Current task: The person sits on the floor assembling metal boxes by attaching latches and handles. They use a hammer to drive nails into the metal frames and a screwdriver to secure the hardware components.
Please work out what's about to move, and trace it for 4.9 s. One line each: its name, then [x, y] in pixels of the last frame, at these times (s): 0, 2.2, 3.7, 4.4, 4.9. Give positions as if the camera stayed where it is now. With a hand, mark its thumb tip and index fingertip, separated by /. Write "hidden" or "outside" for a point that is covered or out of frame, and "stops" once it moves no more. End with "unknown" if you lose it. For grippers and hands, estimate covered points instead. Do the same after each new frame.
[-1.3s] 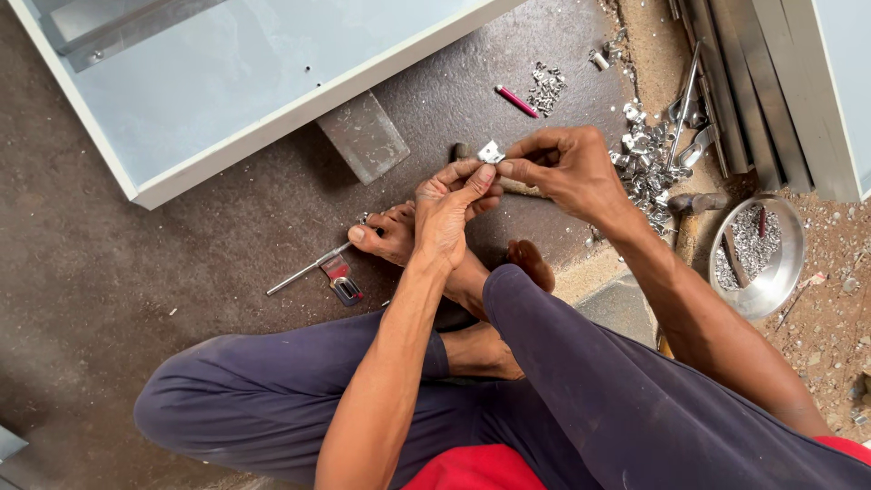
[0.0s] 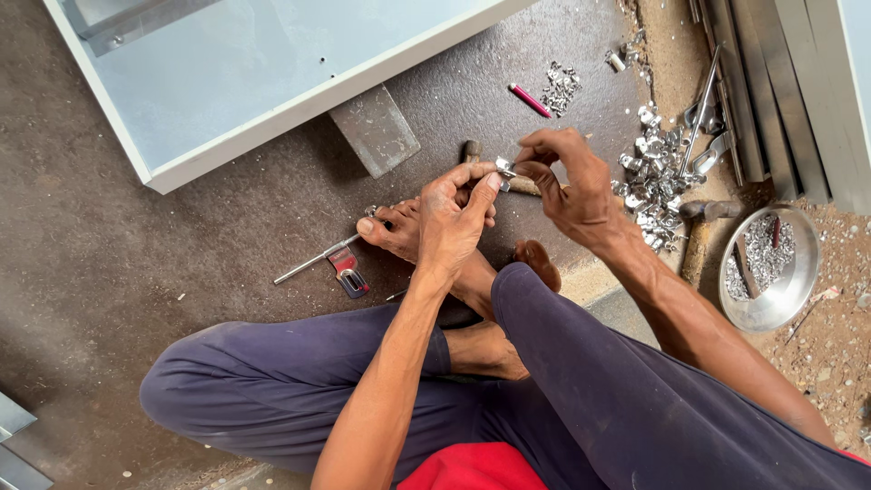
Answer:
grey metal door panel: [272, 54] hidden outside outside [377, 37]
small metal latch staple: [504, 170] outside outside outside hidden
right hand: [524, 158]/[529, 133] outside outside outside [413, 113]/[426, 125]

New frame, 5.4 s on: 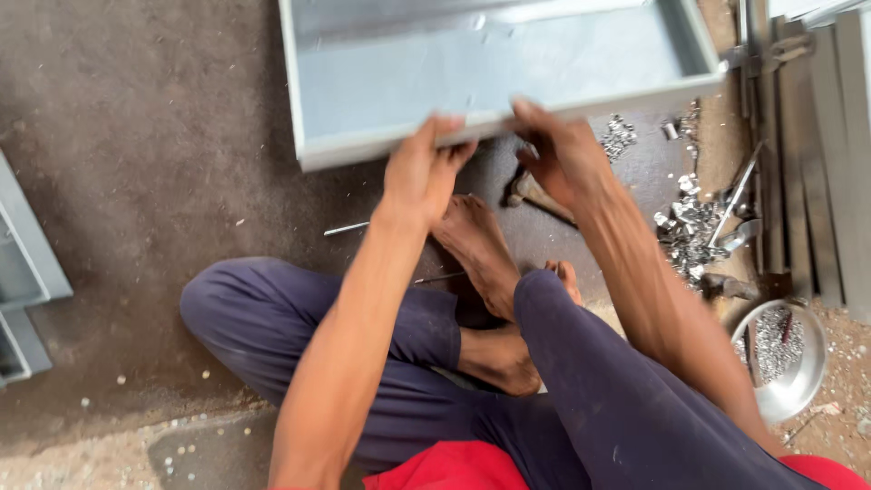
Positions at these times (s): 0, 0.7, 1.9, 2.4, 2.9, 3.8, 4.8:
grey metal door panel: [497, 57] [465, 104] [480, 108] [483, 117] [502, 61] [487, 76] [498, 100]
wooden-handled ball-peen hammer: [547, 201] [570, 216] [528, 181] [731, 309] [546, 194] [562, 221] [539, 191]
left hand: [449, 126]/[449, 121] [465, 188]/[450, 162] [461, 184]/[445, 164] [459, 183]/[448, 165] [441, 112]/[453, 109] [422, 149]/[419, 158] [397, 131]/[361, 121]
right hand: [528, 112]/[529, 114] [592, 249]/[611, 226] [565, 232]/[579, 254] [565, 243]/[566, 244] [515, 206]/[536, 168] [525, 159]/[515, 145] [458, 182]/[462, 167]

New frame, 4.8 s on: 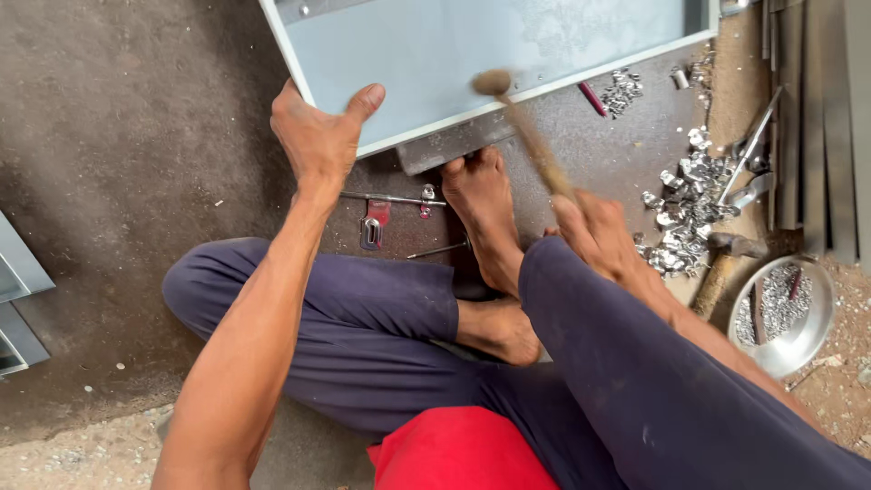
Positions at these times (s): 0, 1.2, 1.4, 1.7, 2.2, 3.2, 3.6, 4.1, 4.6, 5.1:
grey metal door panel: [490, 48] outside outside [469, 60] stops
wooden-handled ball-peen hammer: [538, 150] [572, 173] [591, 192] stops
sliding latch bolt with hasp: [381, 200] [381, 200] [381, 200] [381, 200] [303, 194] outside outside outside outside outside
right hand: [451, 144]/[454, 126] [579, 205]/[587, 188] [541, 200]/[541, 187] [561, 158]/[529, 155] [626, 185]/[609, 193] [635, 80]/[639, 89] [635, 82]/[634, 81] outside outside unknown

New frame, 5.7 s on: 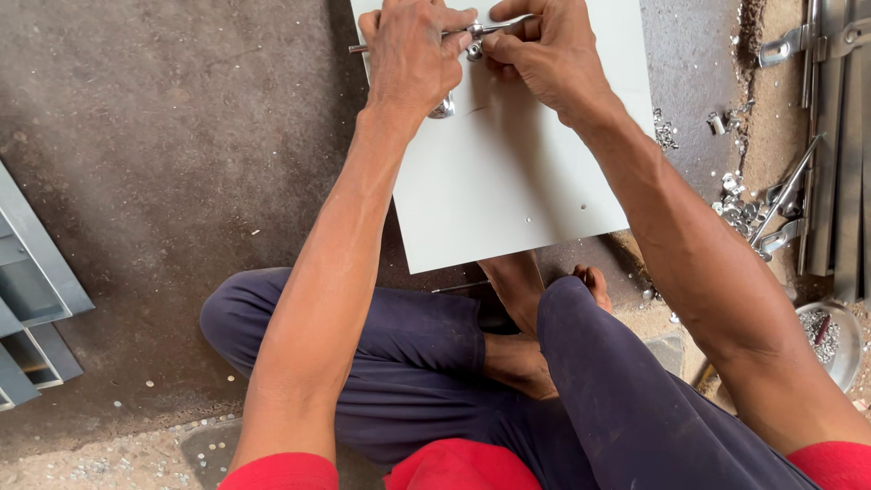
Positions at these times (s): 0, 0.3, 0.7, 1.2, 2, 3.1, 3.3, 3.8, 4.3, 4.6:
grey metal door panel: [506, 129] [506, 129] [506, 129] [513, 130] [474, 98] [366, 45] [355, 33] [419, 111] [429, 119] [426, 121]
wooden-handled ball-peen hammer: [629, 249] [629, 249] [629, 249] [629, 249] [629, 249] [629, 249] [629, 249] [631, 237] [554, 183] [532, 155]
sliding latch bolt with hasp: [442, 35] [440, 35] [440, 34] [466, 9] [537, 181] [431, 117] [433, 89] [501, 225] [484, 223] [487, 224]
left hand: [467, 39]/[468, 19] [468, 36]/[468, 19] [460, 42]/[462, 16] [468, 126]/[426, 33] [436, 230]/[466, 195] [310, 58]/[344, 27] [328, 42]/[356, 18] [417, 158]/[441, 142] [407, 148]/[431, 133] [408, 145]/[431, 132]
right hand: [490, 35]/[494, 24] [484, 38]/[492, 37] [481, 38]/[493, 15] [516, 6]/outside [553, 112]/[508, 102] [434, 83]/[473, 70] [452, 53]/[489, 38] [644, 273]/[659, 277] [590, 243]/[589, 229] [582, 223]/[582, 240]

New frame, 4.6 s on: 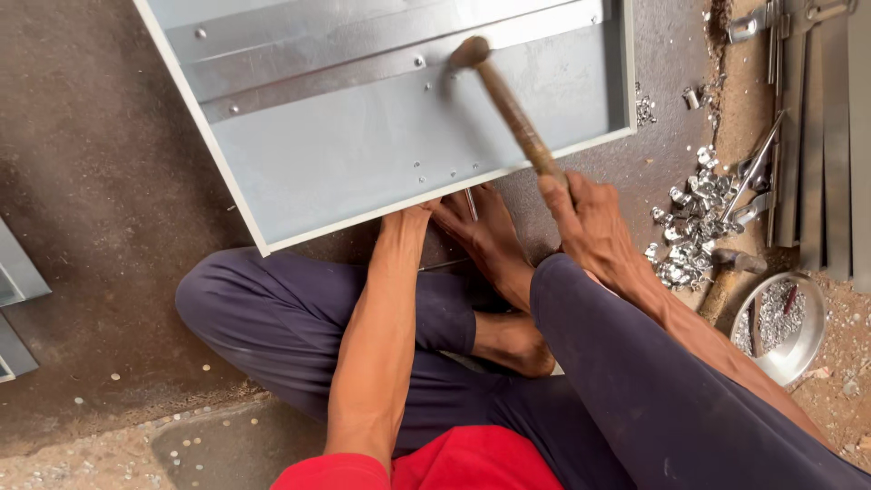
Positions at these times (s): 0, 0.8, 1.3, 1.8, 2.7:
grey metal door panel: [408, 95] [414, 95] [471, 75] [479, 78] [491, 69]
wooden-handled ball-peen hammer: [517, 122] [756, 238] [672, 50] [666, 74] [685, 188]
sliding latch bolt with hasp: [471, 204] [472, 201] [522, 202] [519, 194] [522, 178]
left hand: [390, 123]/[412, 111] [392, 123]/[413, 111] [433, 141]/[455, 131] [443, 150]/[474, 136] [454, 151]/[510, 98]
right hand: [566, 195]/[565, 215] [470, 209]/[460, 192] [606, 162]/[638, 151] [606, 153]/[632, 144] [670, 167]/[643, 176]

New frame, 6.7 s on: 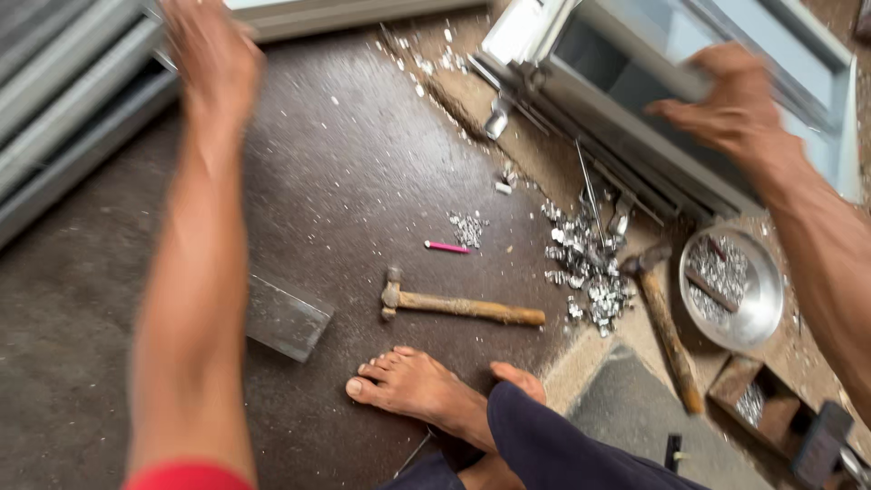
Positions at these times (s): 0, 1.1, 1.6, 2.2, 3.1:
grey metal door panel: [742, 82] [284, 317] [234, 304] [290, 338] [290, 338]
wooden-handled ball-peen hammer: [460, 308] [460, 308] [460, 308] [460, 308] [564, 299]
left hand: [253, 37]/outside [312, 413]/[286, 396] [268, 417]/[262, 400] [511, 276]/[499, 253] [472, 284]/[455, 271]
right hand: [364, 396]/[367, 372] [418, 258]/[416, 253] [446, 246]/[455, 247] [561, 207]/[566, 208] [586, 341]/[577, 318]

